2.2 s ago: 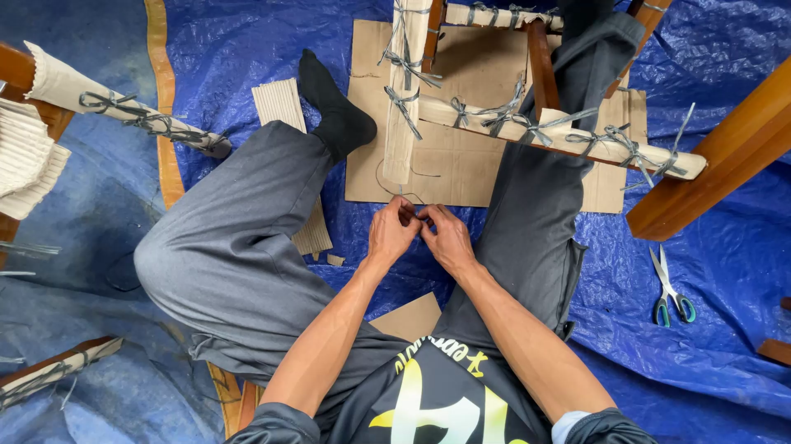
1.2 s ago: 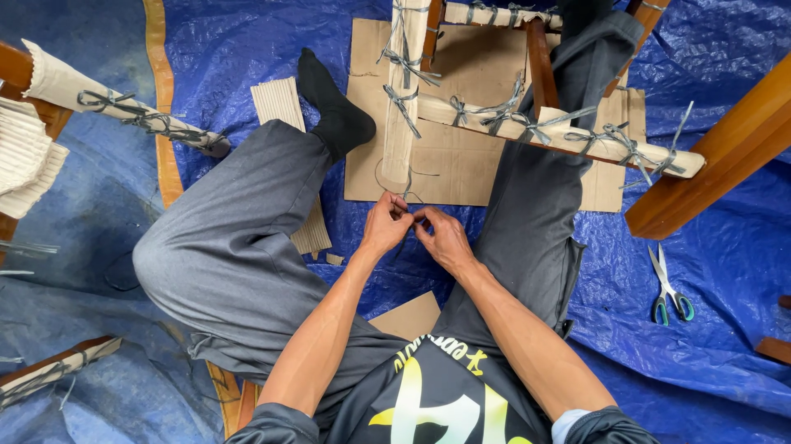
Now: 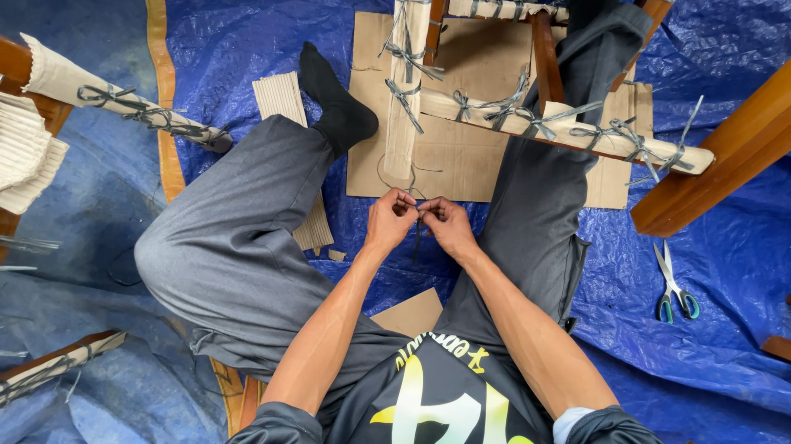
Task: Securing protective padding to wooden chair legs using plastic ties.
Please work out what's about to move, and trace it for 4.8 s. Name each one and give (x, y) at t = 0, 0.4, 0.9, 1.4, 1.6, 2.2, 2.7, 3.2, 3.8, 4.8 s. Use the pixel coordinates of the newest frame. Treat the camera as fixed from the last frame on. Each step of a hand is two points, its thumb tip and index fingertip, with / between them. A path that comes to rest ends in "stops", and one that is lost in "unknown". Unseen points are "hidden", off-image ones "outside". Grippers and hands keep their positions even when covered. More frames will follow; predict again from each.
grey plastic tie: (418, 216) (419, 222) (411, 218) (415, 217) (417, 217) (417, 214) (412, 213) (413, 215) (419, 222) (406, 198)
left hand: (413, 208)/(411, 202) (413, 208)/(412, 203) (408, 211)/(407, 218) (412, 212)/(407, 207) (417, 212)/(410, 207) (415, 214)/(405, 206) (412, 205)/(404, 200) (411, 205)/(407, 201) (411, 210)/(407, 207) (410, 197)/(410, 198)
right hand: (423, 213)/(420, 210) (422, 210)/(420, 210) (413, 222)/(415, 217) (416, 217)/(417, 215) (419, 215)/(418, 213) (419, 216)/(418, 211) (416, 215)/(418, 211) (420, 212)/(426, 212) (424, 217)/(423, 212) (414, 216)/(410, 224)

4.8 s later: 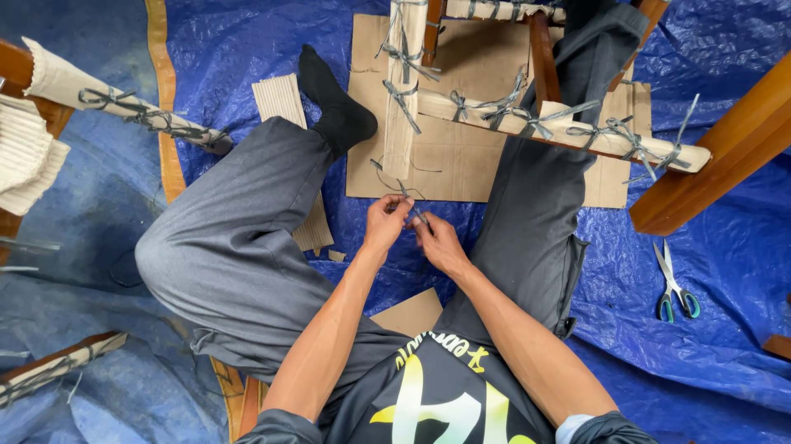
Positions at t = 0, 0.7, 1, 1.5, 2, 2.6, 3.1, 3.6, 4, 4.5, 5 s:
grey plastic tie: (407, 201) (520, 90) outside outside outside outside outside outside outside outside outside
left hand: (411, 199)/(410, 200) (310, 105)/(313, 106) outside outside outside outside outside outside outside outside outside
right hand: (415, 219)/(410, 227) (545, 110)/(534, 120) outside outside outside outside outside outside outside outside outside

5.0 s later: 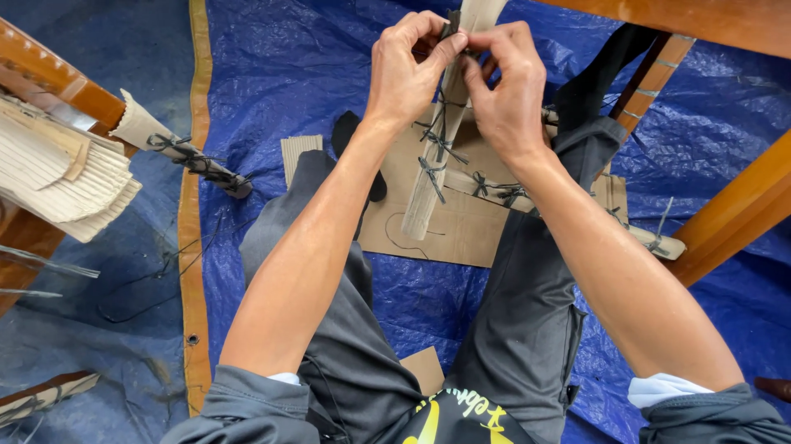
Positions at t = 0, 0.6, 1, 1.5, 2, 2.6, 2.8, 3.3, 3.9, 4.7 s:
grey plastic tie: (456, 32) (459, 40) (454, 55) (454, 61) (471, 63) (477, 58) (476, 56) (470, 46) stops
left hand: (465, 34)/(453, 36) (461, 52)/(453, 45) (437, 17)/(444, 14) (454, 58)/(460, 48) (463, 52)/(460, 47) (465, 48)/(471, 39) (461, 50)/(459, 37) (443, 48)/(446, 27) (376, 173)/(377, 164) (412, 262)/(415, 254)
right hand: (470, 50)/(473, 36) (468, 39)/(474, 35) (460, 48)/(463, 52) (463, 62)/(462, 53) (477, 59)/(482, 52) (478, 57)/(493, 53) (474, 56)/(488, 56) (485, 97)/(502, 84) (419, 295)/(422, 289) (422, 277)/(421, 272)

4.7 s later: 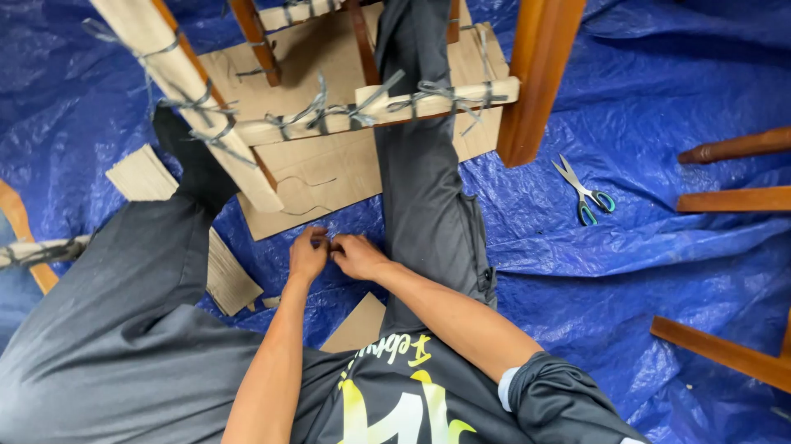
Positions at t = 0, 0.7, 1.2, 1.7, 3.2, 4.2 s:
left hand: (324, 240)/(324, 230) (328, 240)/(324, 233) (328, 239)/(325, 229) (336, 241)/(335, 230) (309, 225)/(306, 211) (220, 257)/(214, 249)
right hand: (333, 253)/(331, 248) (336, 244)/(334, 239) (332, 278)/(330, 271) (316, 315)/(316, 305) (254, 193)/(236, 169) (170, 187)/(177, 166)

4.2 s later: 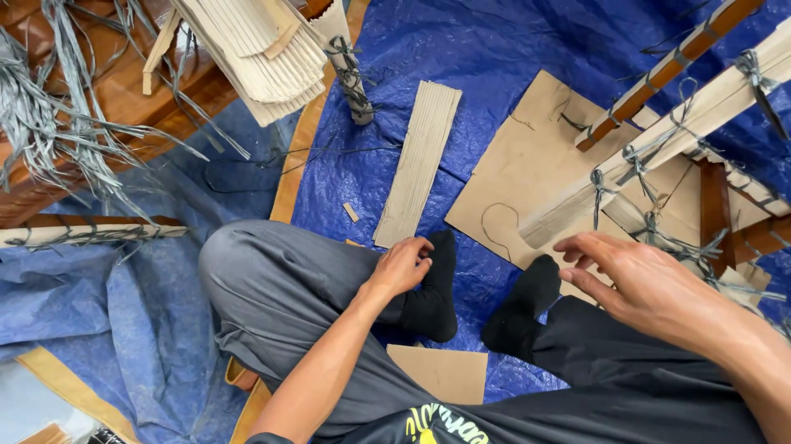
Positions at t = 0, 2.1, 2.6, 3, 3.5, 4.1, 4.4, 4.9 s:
small bundle of grey plastic ties: hidden hidden hidden hidden (245, 80) (607, 148) (637, 153) (700, 191)
left hand: (427, 259)/(427, 247) (48, 39)/(30, 31) outside unknown
right hand: (554, 274)/(555, 249) (563, 277)/(569, 251) (565, 273)/(571, 249) (567, 273)/(574, 248) (582, 252)/(577, 229) (603, 160)/(592, 140) (638, 171)/(617, 161) (698, 199)/(668, 198)

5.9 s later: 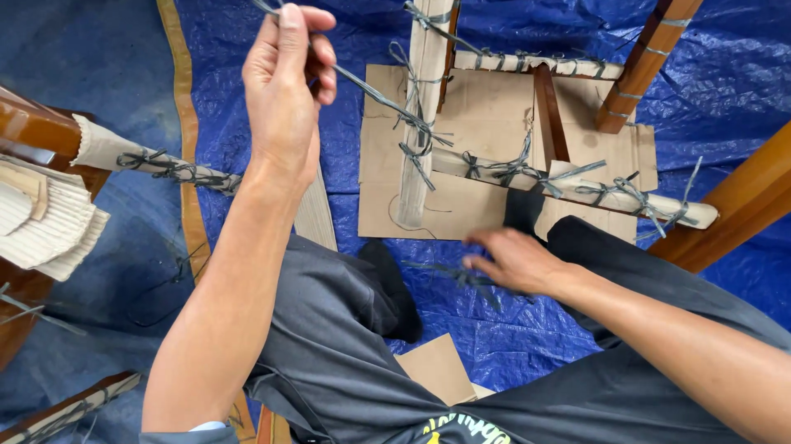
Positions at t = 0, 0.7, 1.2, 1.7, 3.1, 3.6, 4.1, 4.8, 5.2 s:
small bundle of grey plastic ties: (463, 276) (454, 298) stops
grey plastic tie: (340, 72) (402, 142) (424, 168) (425, 162) (416, 193) (421, 194) (425, 180) (423, 181) (417, 182)
left hand: (282, 9)/(321, 25) (358, 133)/(368, 141) (404, 154)/(413, 131) (391, 156)/(385, 169) (414, 198)/(409, 201) (416, 180)/(409, 186) (389, 167)/(393, 172) (382, 163)/(384, 167) (379, 160)/(382, 166)
right hand: (463, 258)/(465, 244) (482, 251)/(484, 247) (442, 174)/(439, 177) (461, 190)/(459, 192) (417, 202)/(415, 192) (426, 199)/(426, 189) (448, 193)/(451, 197) (419, 191)/(444, 178) (429, 185)/(437, 195)

